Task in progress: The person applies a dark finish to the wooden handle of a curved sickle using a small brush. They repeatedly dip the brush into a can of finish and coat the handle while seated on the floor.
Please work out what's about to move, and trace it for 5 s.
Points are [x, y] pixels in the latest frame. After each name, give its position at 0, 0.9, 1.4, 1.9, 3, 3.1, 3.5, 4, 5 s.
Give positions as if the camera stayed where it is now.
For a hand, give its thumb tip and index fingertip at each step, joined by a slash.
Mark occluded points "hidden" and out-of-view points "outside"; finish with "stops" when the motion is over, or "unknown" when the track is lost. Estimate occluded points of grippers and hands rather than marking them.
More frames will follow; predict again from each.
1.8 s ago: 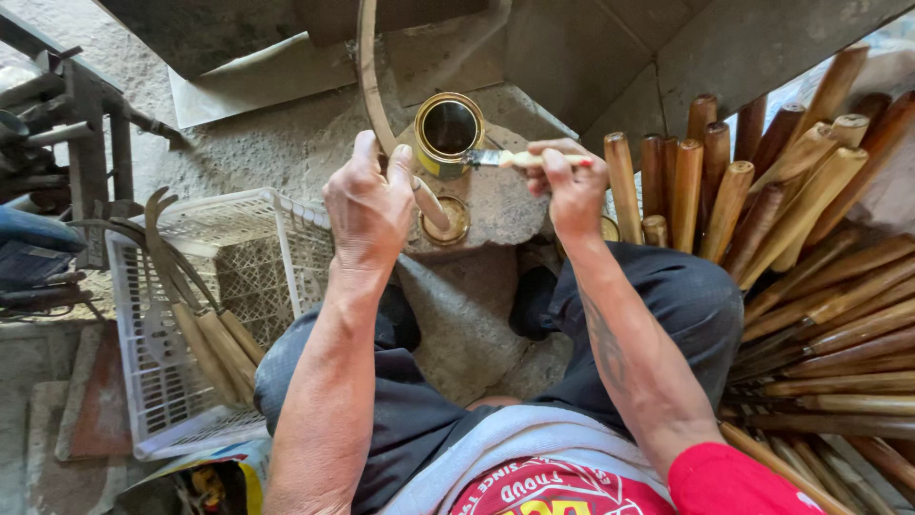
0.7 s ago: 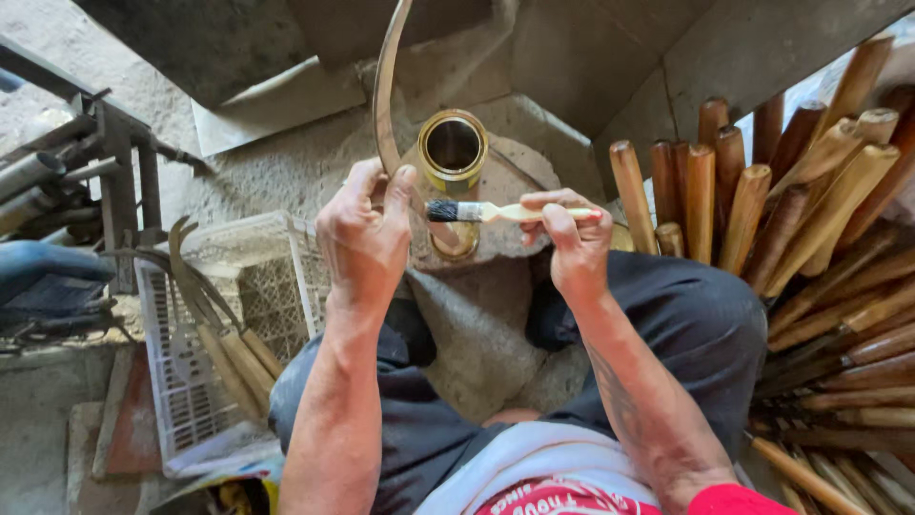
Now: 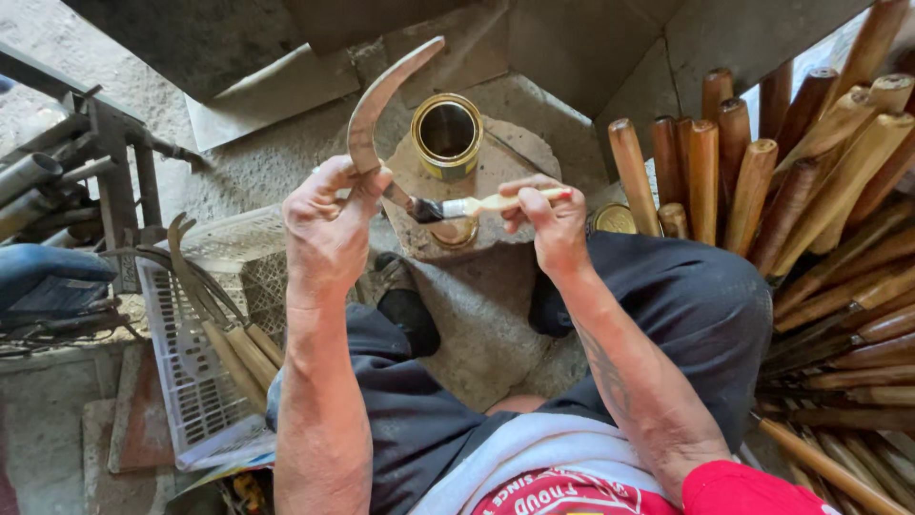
curved sickle with wooden handle: [363, 154] [373, 138] [383, 167] [380, 165] [343, 163] [340, 164] [347, 163] [329, 154] [309, 150]
small paintbrush with pale handle: [483, 205] [504, 196] [509, 190] [511, 191] [486, 202] [487, 203] [489, 197] [496, 188] [491, 220]
left hand: [387, 176]/[383, 163] [420, 173]/[400, 151] [434, 173]/[424, 171] [414, 159]/[402, 148] [375, 159]/[372, 157] [373, 158]/[369, 150] [383, 162]/[374, 145] [383, 167]/[381, 161] [352, 152]/[325, 152]
right hand: [527, 187]/[508, 190] [550, 182]/[531, 182] [564, 179]/[542, 179] [560, 180]/[540, 181] [522, 190]/[503, 188] [519, 192]/[502, 191] [518, 189]/[502, 188] [545, 185]/[526, 183] [509, 203]/[497, 205]

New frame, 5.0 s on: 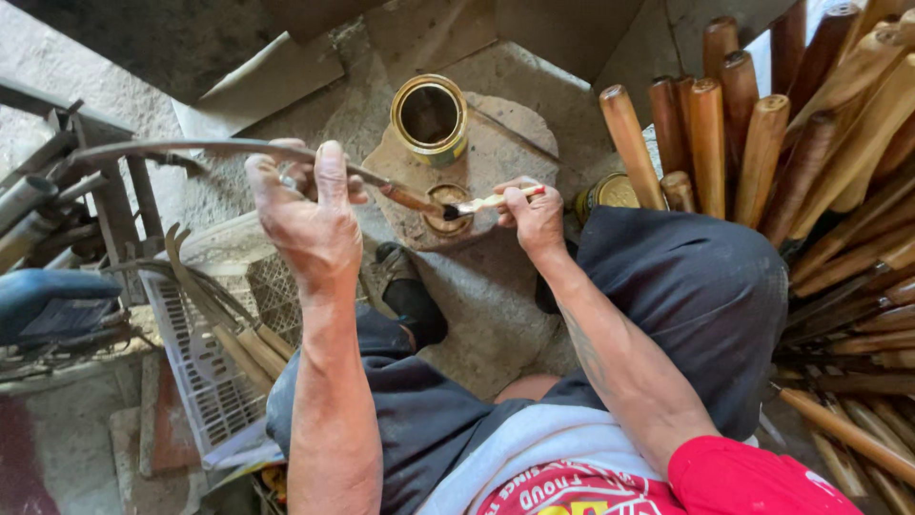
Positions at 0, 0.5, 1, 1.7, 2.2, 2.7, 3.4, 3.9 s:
curved sickle with wooden handle: [286, 152] [283, 169] [279, 174] [293, 153] [263, 189] [278, 184] [276, 174] [345, 141]
small paintbrush with pale handle: [489, 202] [477, 196] [464, 191] [463, 184] [479, 208] [458, 190] [486, 140] [450, 107]
left hand: [330, 149]/[303, 151] [329, 178]/[302, 153] [321, 197]/[290, 151] [343, 189]/[334, 169] [296, 200]/[290, 192] [314, 198]/[307, 196] [316, 189]/[309, 168] [371, 165]/[364, 144]
right hand: [506, 182]/[495, 186] [509, 181]/[492, 184] [506, 173]/[485, 175] [504, 167]/[486, 171] [498, 193]/[487, 195] [504, 177]/[484, 177] [517, 130]/[503, 138] [440, 106]/[448, 101]

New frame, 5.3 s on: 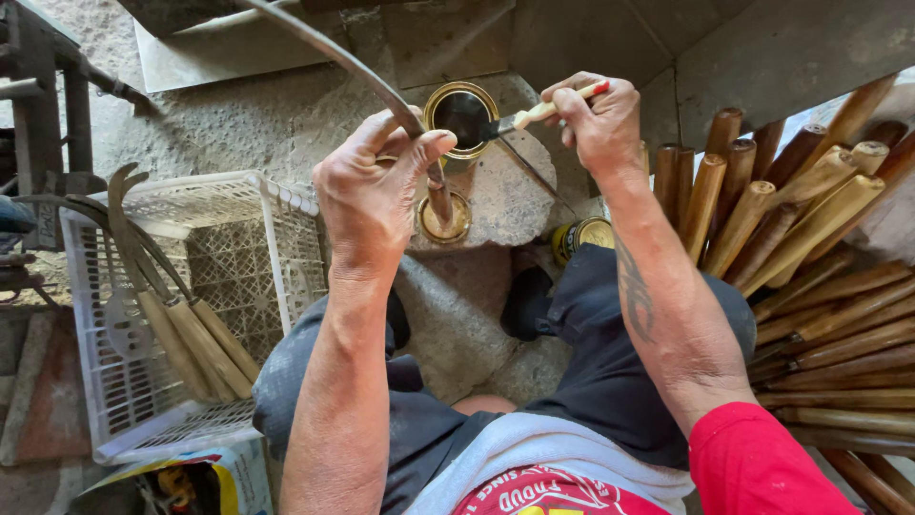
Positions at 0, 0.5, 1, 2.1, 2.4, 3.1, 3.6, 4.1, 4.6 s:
curved sickle with wooden handle: [403, 114] [350, 144] [286, 155] [272, 147] [275, 144] [281, 140] [285, 140] [311, 141] [292, 149]
small paintbrush with pale handle: [535, 114] [526, 187] [464, 202] [482, 217] [467, 215] [461, 196] [474, 219] [481, 191] [473, 201]
left hand: [448, 143]/[422, 117] [388, 142]/[376, 130] [328, 136]/[315, 131] [313, 135]/[302, 129] [320, 133]/[306, 121] [324, 134]/[311, 119] [330, 133]/[315, 121] [363, 149]/[352, 141] [341, 166]/[333, 145]
right hand: [558, 89]/[546, 96] [576, 179]/[556, 177] [502, 194]/[485, 193] [496, 212]/[485, 213] [480, 210]/[467, 211] [501, 198]/[482, 192] [493, 207]/[482, 207] [528, 191]/[507, 185] [518, 193]/[499, 189]

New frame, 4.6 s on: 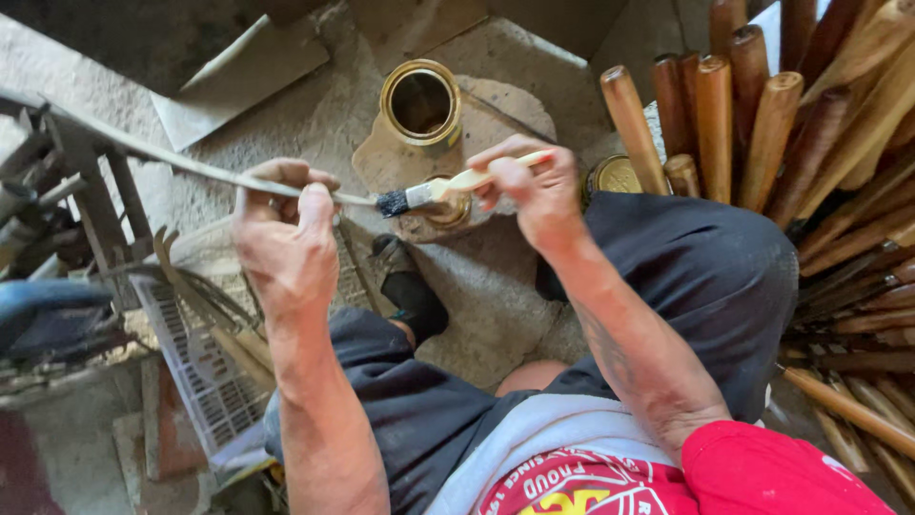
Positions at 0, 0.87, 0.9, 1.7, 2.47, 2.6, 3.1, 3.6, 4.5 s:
curved sickle with wooden handle: [265, 186] [273, 181] [270, 183] [228, 198] [230, 195] [232, 191] [235, 183] [241, 179] [282, 152]
small paintbrush with pale handle: [457, 183] [454, 182] [454, 184] [489, 201] [476, 203] [470, 195] [492, 201] [483, 198] [451, 172]
left hand: [316, 188]/[302, 170] [318, 202]/[308, 162] [315, 201]/[304, 162] [255, 203]/[250, 182] [262, 193]/[254, 177] [267, 188]/[258, 174] [273, 177]/[259, 171] [276, 166]/[263, 171] [330, 162]/[314, 150]
right hand: [501, 162]/[482, 163] [492, 162]/[473, 165] [490, 161]/[472, 165] [506, 186]/[497, 189] [490, 191]/[480, 194] [497, 185]/[484, 185] [514, 184]/[502, 185] [496, 188]/[487, 190] [496, 159]/[477, 160]

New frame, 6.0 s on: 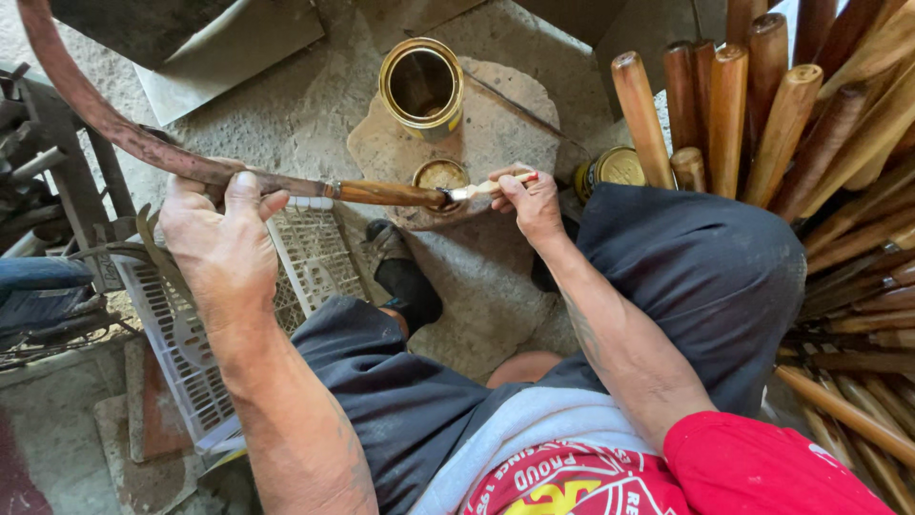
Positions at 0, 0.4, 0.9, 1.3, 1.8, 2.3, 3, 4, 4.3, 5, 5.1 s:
curved sickle with wooden handle: [207, 170] [219, 157] [255, 145] [264, 142] [273, 138] [217, 162] [256, 136] [295, 146] [336, 135] [326, 114] [329, 114]
small paintbrush with pale handle: [483, 187] [477, 187] [437, 167] [470, 171] [465, 165] [490, 186] [488, 179] [438, 71] [445, 60] [500, 76] [502, 77]
left hand: [246, 174]/[236, 162] [264, 166]/[258, 158] [304, 160]/[297, 152] [316, 139]/[303, 152] [313, 128]/[293, 138] [250, 147]/[236, 154] [290, 131]/[281, 129] [333, 141]/[344, 134] [375, 135]/[373, 120] [372, 125]/[374, 118] [373, 123]/[374, 137]
right hand: [501, 172]/[490, 174] [490, 174]/[480, 176] [464, 152]/[445, 154] [503, 149]/[487, 150] [500, 152]/[483, 152] [504, 170]/[495, 173] [507, 163]/[495, 165] [431, 81]/[439, 76] [437, 46]/[440, 50] [519, 60]/[508, 61] [519, 62]/[508, 62]

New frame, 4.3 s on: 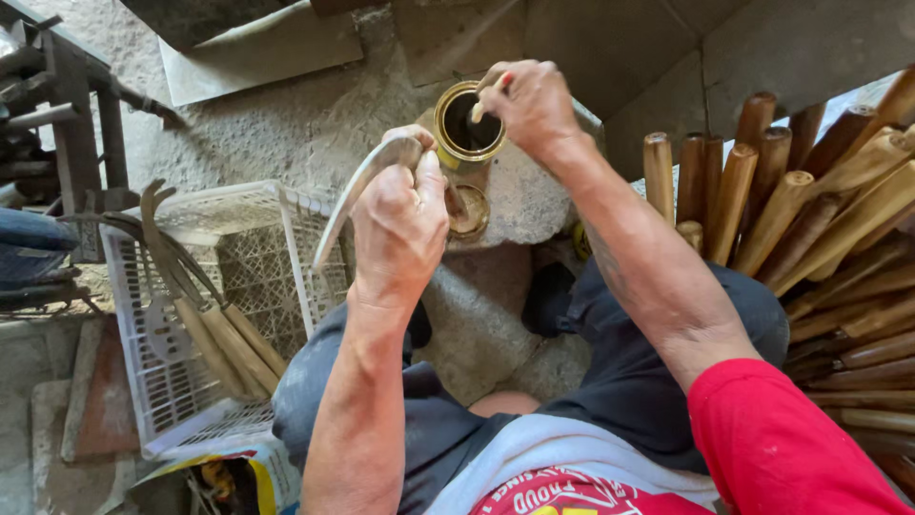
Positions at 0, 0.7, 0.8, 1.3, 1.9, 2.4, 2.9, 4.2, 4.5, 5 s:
curved sickle with wooden handle: [393, 150] [384, 129] [385, 129] [365, 133] [332, 143] [317, 142] [308, 135] [326, 130] [319, 133] [315, 141]
small paintbrush with pale handle: [483, 104] [530, 129] [532, 130] [535, 127] [505, 185] [495, 208] [503, 220] [492, 181] [497, 189] [480, 190]
left hand: [430, 157]/[429, 144] [426, 148]/[425, 142] [425, 146]/[420, 159] [408, 145]/[408, 133] [370, 146]/[368, 133] [356, 145]/[352, 135] [348, 136]/[348, 126] [381, 152]/[361, 123] [379, 148]/[355, 128] [366, 154]/[341, 124]
right hand: [479, 91]/[479, 95] [551, 119]/[539, 118] [551, 120]/[540, 119] [557, 118]/[547, 114] [555, 184]/[532, 178] [526, 203]/[511, 201] [520, 211]/[510, 209] [536, 182]/[514, 175] [546, 192]/[526, 186] [524, 190]/[506, 186]

